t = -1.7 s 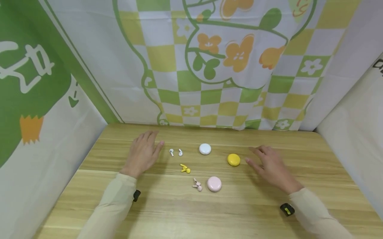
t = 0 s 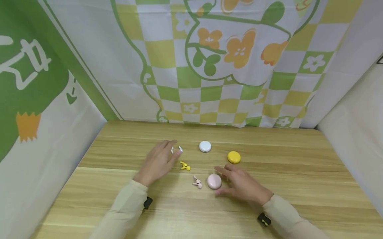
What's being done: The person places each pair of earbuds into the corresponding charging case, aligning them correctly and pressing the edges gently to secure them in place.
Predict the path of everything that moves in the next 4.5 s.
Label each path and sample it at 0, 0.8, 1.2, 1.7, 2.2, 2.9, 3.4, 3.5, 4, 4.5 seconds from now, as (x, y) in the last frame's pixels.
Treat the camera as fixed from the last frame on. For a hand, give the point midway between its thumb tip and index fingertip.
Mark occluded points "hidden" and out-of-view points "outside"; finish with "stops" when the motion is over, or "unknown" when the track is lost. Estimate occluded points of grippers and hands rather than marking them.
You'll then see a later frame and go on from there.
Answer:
pink charging case: (214, 181) (214, 181) (214, 181) (215, 180) (216, 176) (215, 169) (214, 165) stops
left hand: (174, 146) (180, 152) (184, 154) (189, 157) (191, 158) (197, 160) (202, 163) stops
right hand: (209, 179) (208, 182) (208, 181) (209, 180) (210, 175) (209, 170) (207, 165) stops

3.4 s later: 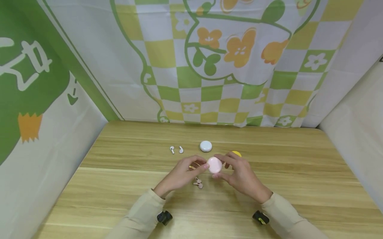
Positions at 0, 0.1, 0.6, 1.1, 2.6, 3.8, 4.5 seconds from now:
left hand: (203, 163) (203, 164) (203, 165) (204, 164) (205, 160) (208, 156) (203, 152)

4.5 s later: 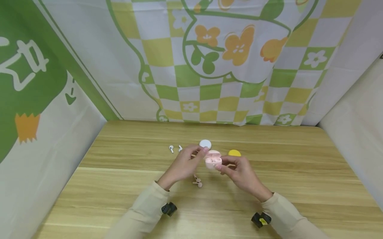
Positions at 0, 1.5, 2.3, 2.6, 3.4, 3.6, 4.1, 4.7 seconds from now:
pink charging case: (213, 159) (225, 154) (223, 156) (222, 156) (221, 157) (219, 157) (217, 157) (215, 157)
pink earbud: (199, 185) (199, 185) (200, 184) (201, 182) (201, 159) (203, 156) (210, 153) hidden
left hand: (202, 151) (195, 183) (196, 185) (197, 182) (198, 160) (200, 157) (206, 154) (209, 154)
right hand: (210, 163) (221, 159) (220, 159) (219, 160) (217, 161) (216, 161) (213, 161) (209, 161)

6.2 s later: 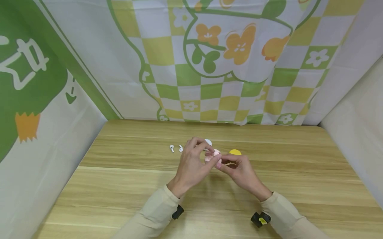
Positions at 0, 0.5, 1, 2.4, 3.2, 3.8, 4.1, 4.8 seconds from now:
left hand: (212, 155) (212, 155) (209, 154) (196, 164) (193, 173) (193, 177) stops

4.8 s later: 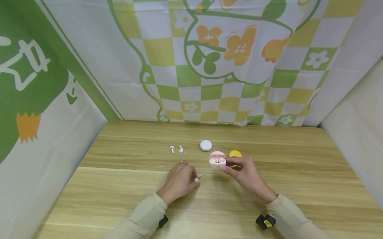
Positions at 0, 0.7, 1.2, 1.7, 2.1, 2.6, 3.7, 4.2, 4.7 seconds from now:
pink earbud: (197, 179) (198, 178) (197, 171) (198, 164) (199, 161) (199, 159) (207, 160) stops
left hand: (192, 180) (192, 178) (192, 172) (192, 166) (192, 162) (192, 160) (202, 159) stops

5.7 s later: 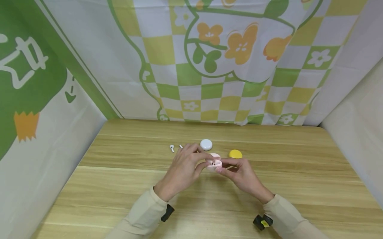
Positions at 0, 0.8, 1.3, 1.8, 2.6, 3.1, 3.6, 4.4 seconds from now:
left hand: (208, 161) (206, 161) (201, 154) (203, 154) (203, 159) (204, 160) stops

